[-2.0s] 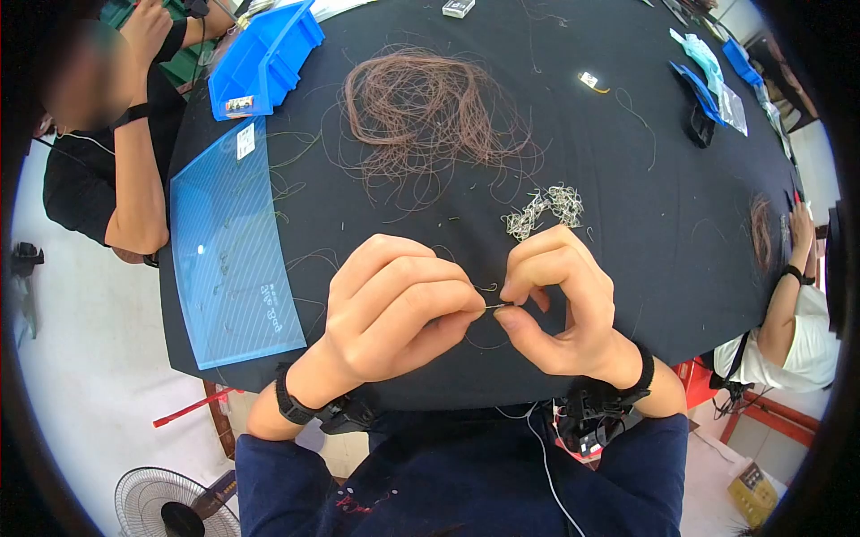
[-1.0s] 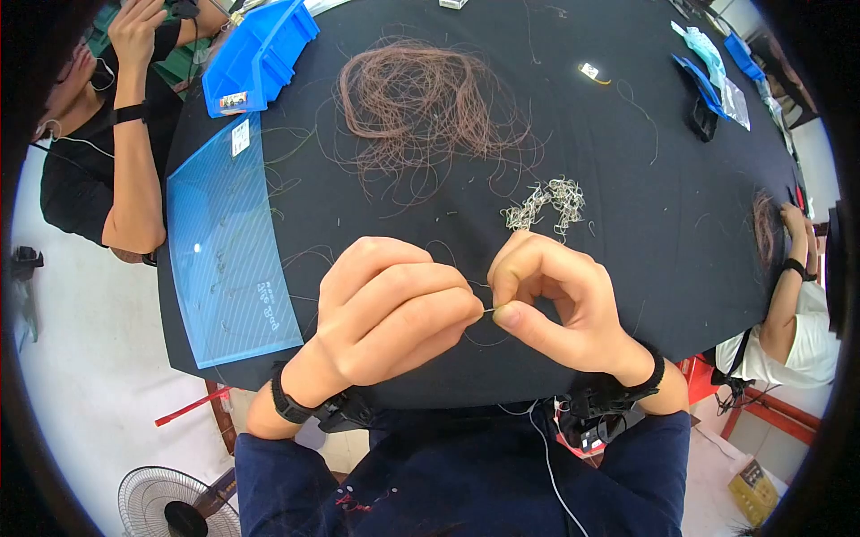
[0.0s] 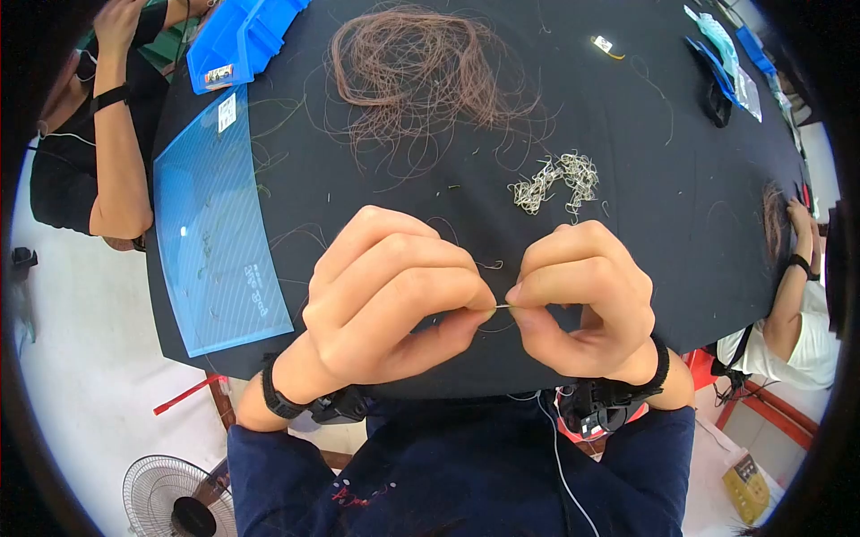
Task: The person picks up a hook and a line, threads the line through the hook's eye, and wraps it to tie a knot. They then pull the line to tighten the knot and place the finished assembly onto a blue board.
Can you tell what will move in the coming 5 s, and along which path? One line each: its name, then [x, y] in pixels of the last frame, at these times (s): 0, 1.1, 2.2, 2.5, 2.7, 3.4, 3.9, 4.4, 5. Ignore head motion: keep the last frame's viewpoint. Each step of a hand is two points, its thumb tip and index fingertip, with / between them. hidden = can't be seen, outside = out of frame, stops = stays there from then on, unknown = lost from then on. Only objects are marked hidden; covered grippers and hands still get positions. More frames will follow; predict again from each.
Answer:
small metal fishing hook: [501, 306] [501, 305] [509, 332] [510, 339] [512, 341] [510, 353] [508, 350] [503, 333] [499, 306]
thin brown line with tied hook: [481, 263] [477, 262] [460, 255] stops
left hand: [466, 294]/[470, 288] [469, 294]/[469, 293] [473, 312]/[473, 311] [474, 322]/[473, 320] [480, 322]/[476, 319] [479, 354]/[493, 363] [485, 345]/[474, 344] [476, 330]/[472, 315] [461, 314]/[474, 307]
right hand: [511, 295]/[518, 290] [513, 298]/[513, 288] [517, 337]/[546, 352] [518, 338]/[550, 350] [518, 352]/[550, 364] [532, 368]/[560, 361] [521, 355]/[556, 355] [501, 324]/[514, 310] [500, 314]/[505, 297]

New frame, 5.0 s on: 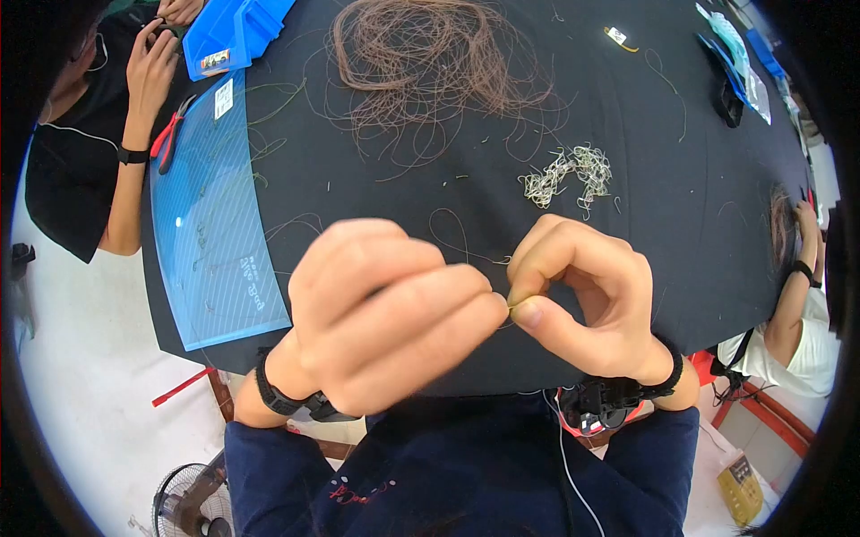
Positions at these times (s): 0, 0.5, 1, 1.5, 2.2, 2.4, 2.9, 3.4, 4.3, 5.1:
small metal fishing hook: [512, 307] [517, 320] [512, 305] [515, 307] [520, 313] [518, 319] [519, 324] [524, 333] [522, 342] [522, 341]
left hand: [469, 314]/[486, 310] [474, 307]/[482, 305] [466, 300]/[482, 295] [470, 298]/[477, 293] [472, 304]/[480, 296] [473, 307]/[474, 303] [485, 315]/[478, 307] [486, 319]/[481, 312] [496, 334]/[484, 318] [494, 333]/[482, 318]
right hand: [512, 316]/[518, 298] [521, 318]/[531, 298] [519, 296]/[526, 283] [511, 304]/[531, 282] [524, 311]/[528, 288] [529, 319]/[531, 298] [524, 321]/[528, 307] [529, 333]/[538, 320] [538, 331]/[575, 352] [537, 335]/[573, 349]

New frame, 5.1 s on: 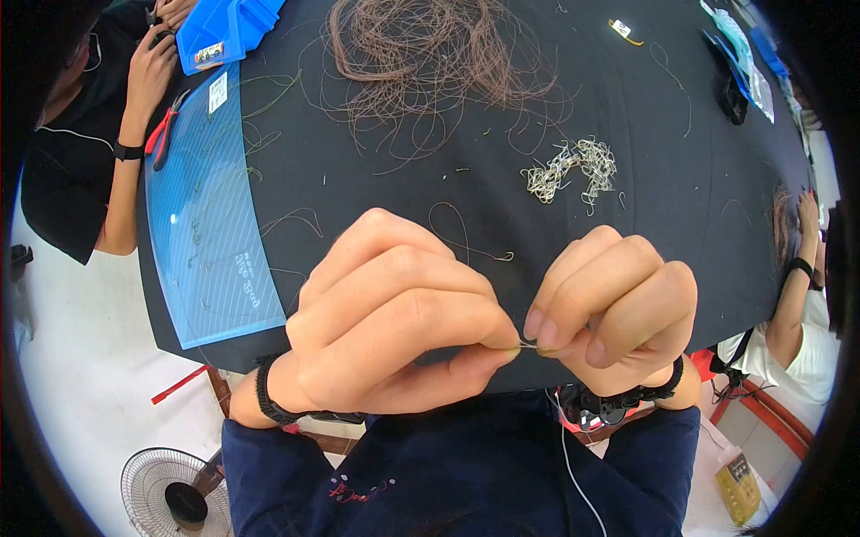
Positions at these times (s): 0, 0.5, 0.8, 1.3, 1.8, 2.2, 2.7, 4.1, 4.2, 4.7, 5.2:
small metal fishing hook: [528, 346] [529, 345] [528, 343] [527, 342] [524, 336] [505, 264] [479, 257] [525, 340] [528, 346] [534, 360] [534, 361]
thin brown line with tied hook: [468, 248] [468, 248] [468, 248] [467, 248] [466, 249] [471, 294] [469, 281] [530, 305] [528, 283] [518, 278] [516, 275]
left hand: [498, 336]/[485, 323] [500, 337]/[488, 323] [501, 335]/[489, 321] [498, 334]/[486, 320] [491, 322]/[485, 313] [463, 251]/[469, 247] [453, 239]/[453, 230] [495, 333]/[494, 326] [499, 337]/[497, 331] [498, 344]/[502, 342] [497, 342]/[502, 345]
right hand: [543, 340]/[583, 357] [539, 341]/[579, 353] [535, 342]/[575, 354] [528, 348]/[585, 358] [536, 332]/[574, 339] [529, 247]/[524, 235] [522, 264]/[523, 256] [523, 311]/[532, 284] [526, 312]/[537, 290] [534, 314]/[546, 300] [530, 320]/[545, 304]

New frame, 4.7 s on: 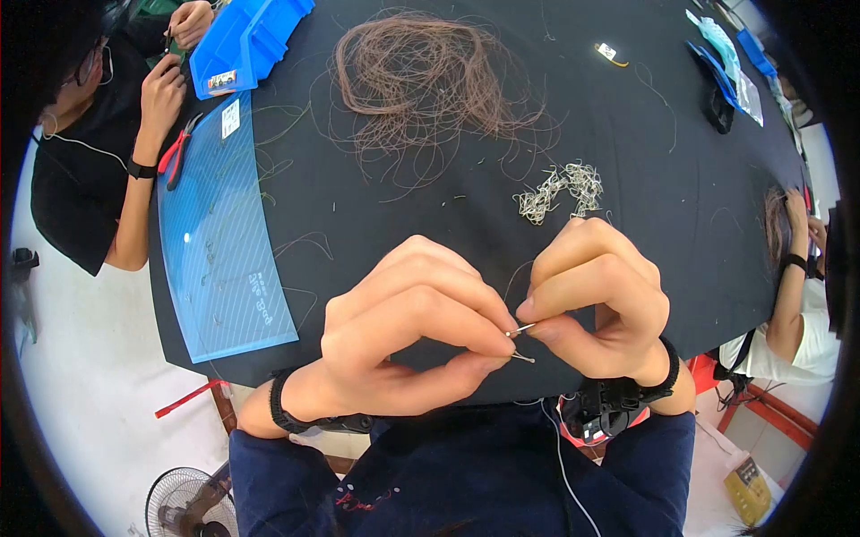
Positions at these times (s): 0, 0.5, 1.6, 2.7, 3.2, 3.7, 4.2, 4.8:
small metal fishing hook: [524, 357] [524, 358] [511, 318] [505, 306] [511, 308] [512, 310] [513, 304] [513, 299]
thin brown line with tied hook: [508, 287] [506, 285] [491, 277] [491, 273] [496, 272] [494, 267] [491, 259] [495, 267]
left hand: [492, 345]/[494, 342] [492, 344]/[495, 344] [470, 317]/[478, 309] [463, 302]/[477, 297] [485, 307]/[476, 296] [492, 313]/[476, 301] [496, 303]/[481, 291] [488, 295]/[473, 290]
right hand: [523, 319]/[531, 305] [520, 325]/[530, 308] [514, 274]/[506, 259] [520, 301]/[522, 287] [527, 295]/[529, 291] [518, 305]/[529, 291] [504, 309]/[524, 287] [507, 300]/[526, 278]

